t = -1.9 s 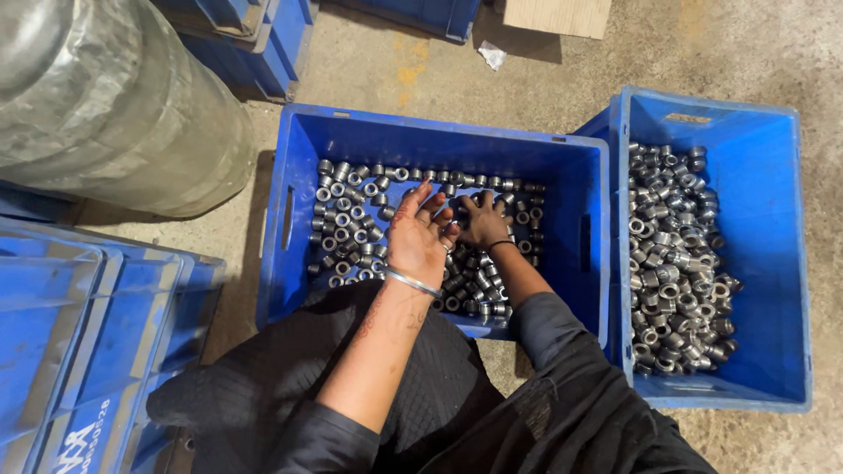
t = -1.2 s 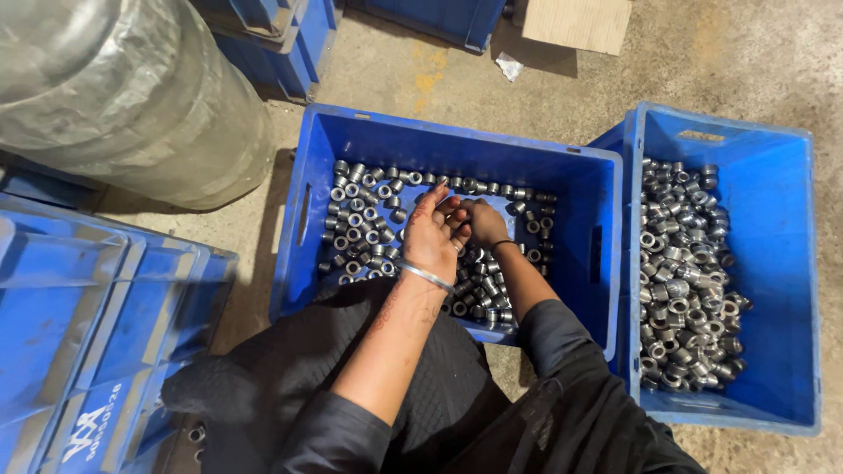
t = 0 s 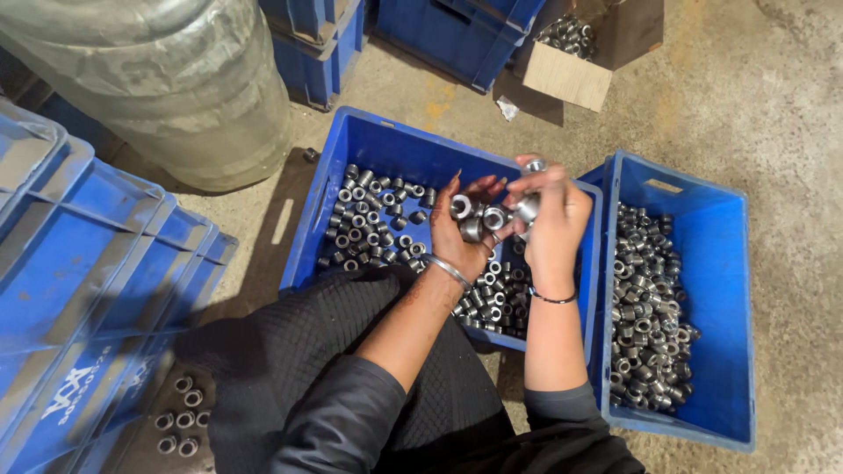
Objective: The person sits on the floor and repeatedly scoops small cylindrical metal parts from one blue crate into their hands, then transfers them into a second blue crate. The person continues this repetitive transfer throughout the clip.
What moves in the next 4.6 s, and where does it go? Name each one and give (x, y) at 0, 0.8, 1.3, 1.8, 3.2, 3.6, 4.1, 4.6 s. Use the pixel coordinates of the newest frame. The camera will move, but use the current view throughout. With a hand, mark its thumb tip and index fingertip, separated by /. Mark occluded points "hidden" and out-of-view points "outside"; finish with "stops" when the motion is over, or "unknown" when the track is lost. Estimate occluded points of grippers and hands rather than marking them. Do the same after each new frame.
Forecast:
handful of cylindrical metal parts: (477, 217) (469, 209) (472, 207) (477, 208) (682, 284) hidden hidden hidden
handful of cylindrical metal parts: hidden hidden hidden (506, 237) (690, 314) hidden hidden hidden
left hand: (453, 179)/(489, 180) (450, 178)/(477, 168) (457, 177)/(481, 169) (463, 179)/(487, 171) (681, 233)/(681, 254) (561, 187)/(573, 197) (490, 183)/(496, 185) (499, 182)/(506, 185)
right hand: (557, 166)/(522, 187) (557, 191)/(546, 197) (492, 233)/(522, 217) (481, 240)/(493, 222) (732, 320)/(704, 311) (597, 248)/(586, 243) (492, 297)/(482, 252) (482, 283)/(478, 240)

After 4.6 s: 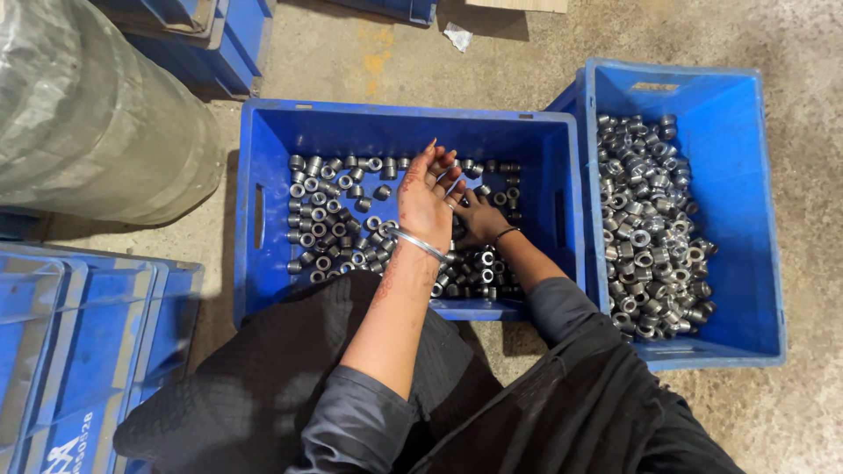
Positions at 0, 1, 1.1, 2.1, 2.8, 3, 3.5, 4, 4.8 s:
handful of cylindrical metal parts: (464, 217) (443, 179) (444, 182) (455, 180) (425, 169) (417, 170) (404, 174) (406, 179) (411, 177)
left hand: (426, 151)/(437, 150) (414, 147)/(444, 146) (414, 147)/(446, 146) (422, 142)/(468, 145) (391, 140)/(432, 122) (379, 140)/(422, 118) (356, 149)/(396, 115) (359, 148)/(397, 122) (370, 147)/(402, 129)
right hand: (460, 247)/(446, 201) (450, 213)/(426, 185) (450, 215)/(426, 188) (557, 112)/(561, 105) (471, 172)/(470, 164) (449, 224)/(453, 192) (425, 232)/(416, 206) (421, 233)/(411, 200) (478, 160)/(453, 163)

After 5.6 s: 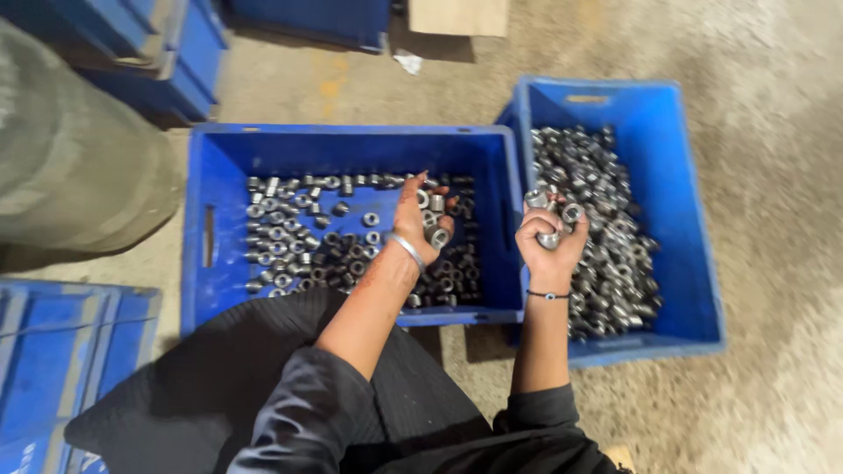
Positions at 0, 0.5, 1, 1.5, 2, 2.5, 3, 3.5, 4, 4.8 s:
handful of cylindrical metal parts: (433, 217) (567, 217) hidden hidden hidden hidden hidden hidden hidden hidden
handful of cylindrical metal parts: (551, 216) (602, 228) hidden hidden hidden hidden hidden hidden hidden hidden
handful of cylindrical metal parts: hidden hidden hidden (432, 202) (421, 202) (406, 184) (360, 180) (356, 178) stops
left hand: (426, 173)/(445, 190) (549, 180)/(564, 180) (335, 164)/(344, 169) (347, 158)/(359, 164) (351, 159)/(363, 165) (361, 165)/(368, 166) (331, 153)/(353, 155) (329, 152)/(347, 151) (320, 162)/(333, 161) (314, 157)/(334, 154)
right hand: (581, 206)/(566, 202) (626, 221)/(632, 212) (425, 213)/(438, 179) (433, 231)/(439, 178) (409, 216)/(425, 187) (398, 193)/(404, 169) (409, 152)/(409, 146) (416, 234)/(435, 210) (417, 174)/(418, 166) (400, 184)/(407, 183)

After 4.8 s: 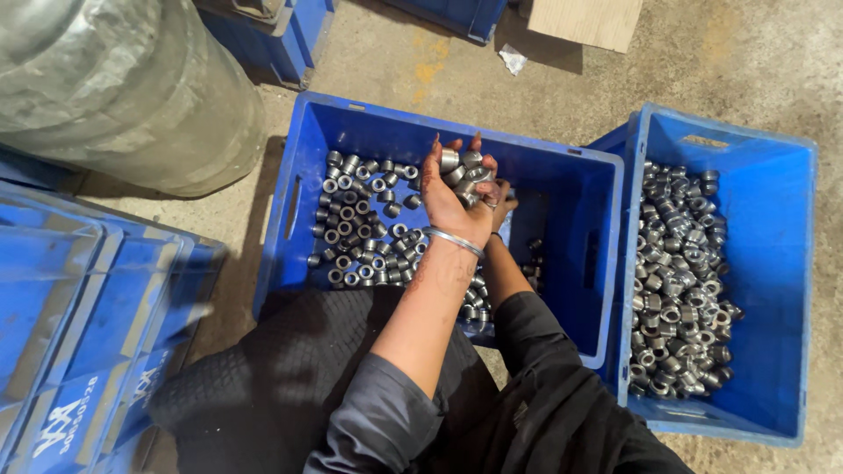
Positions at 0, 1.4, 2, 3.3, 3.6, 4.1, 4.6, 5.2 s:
handful of cylindrical metal parts: (466, 175) (449, 178) (445, 180) (448, 178) (448, 178) (448, 179) (446, 176) (452, 182)
handful of cylindrical metal parts: hidden hidden (490, 193) hidden hidden hidden (478, 176) (490, 177)
left hand: (434, 142)/(454, 144) (418, 146)/(435, 148) (413, 147)/(431, 149) (419, 144)/(436, 149) (418, 144)/(435, 148) (420, 144)/(437, 148) (416, 143)/(434, 146) (427, 145)/(444, 153)
right hand: (484, 179)/(488, 179) (461, 186)/(471, 173) (497, 175)/(489, 179) (449, 191)/(460, 192) (450, 196)/(458, 204) (456, 195)/(449, 198) (491, 151)/(466, 156) (506, 146)/(491, 156)

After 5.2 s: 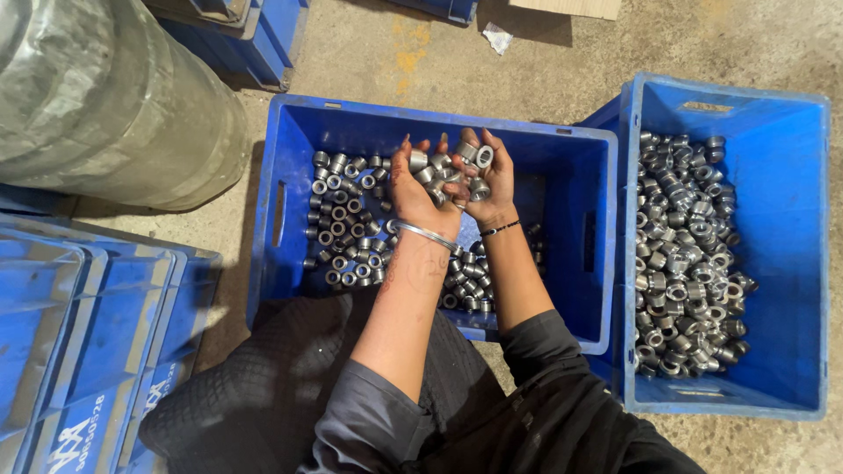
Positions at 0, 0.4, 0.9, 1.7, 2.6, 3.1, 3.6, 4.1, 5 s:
handful of cylindrical metal parts: (435, 175) (444, 176) (456, 171) (488, 187) hidden hidden hidden hidden hidden
handful of cylindrical metal parts: (476, 166) (481, 169) (500, 162) (550, 267) (710, 261) hidden hidden hidden hidden
left hand: (404, 140)/(423, 146) (420, 136)/(440, 147) (438, 133)/(454, 137) (465, 141)/(493, 162) (604, 182)/(631, 177) (390, 138)/(406, 145) (397, 139)/(411, 146) (408, 142)/(421, 150) (417, 147)/(429, 154)
right hand: (488, 132)/(473, 144) (503, 133)/(475, 134) (531, 145)/(521, 127) (577, 260)/(576, 241) (737, 245)/(750, 231) (480, 285)/(459, 234) (474, 288)/(455, 247) (465, 280)/(447, 245) (465, 275)/(446, 247)

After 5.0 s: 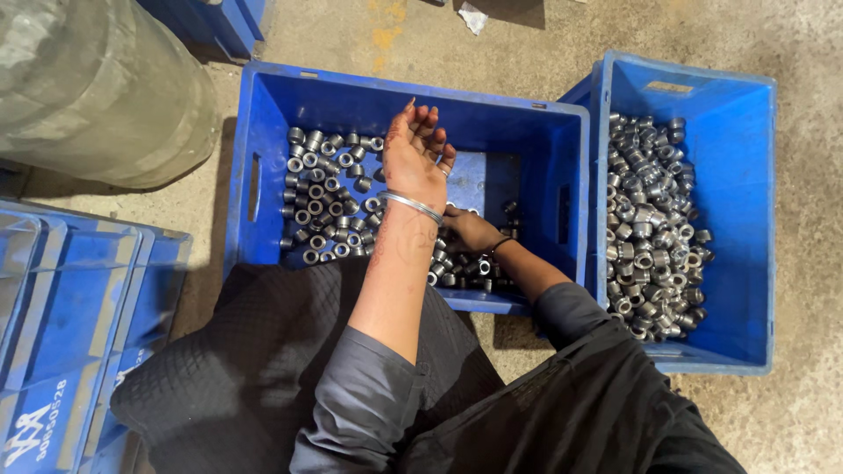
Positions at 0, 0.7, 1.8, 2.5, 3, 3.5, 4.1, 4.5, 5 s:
handful of cylindrical metal parts: (453, 229) (454, 143) (420, 132) (412, 142) (383, 134) (390, 134) (395, 139) (407, 141) (401, 137)
handful of cylindrical metal parts: hidden hidden hidden hidden hidden hidden (450, 189) (497, 151) (475, 164)
left hand: (410, 107)/(421, 114) (425, 110)/(451, 114) (386, 106)/(434, 92) (369, 107)/(401, 108) (333, 100)/(365, 106) (344, 97)/(378, 107) (354, 99)/(385, 112) (370, 100)/(397, 112) (362, 101)/(390, 112)
right hand: (448, 249)/(430, 220) (452, 174)/(448, 152) (478, 178)/(485, 171) (486, 129)/(486, 128) (419, 209)/(414, 192) (416, 216)/(415, 205) (437, 198)/(431, 181) (527, 134)/(512, 119) (517, 134)/(496, 132)

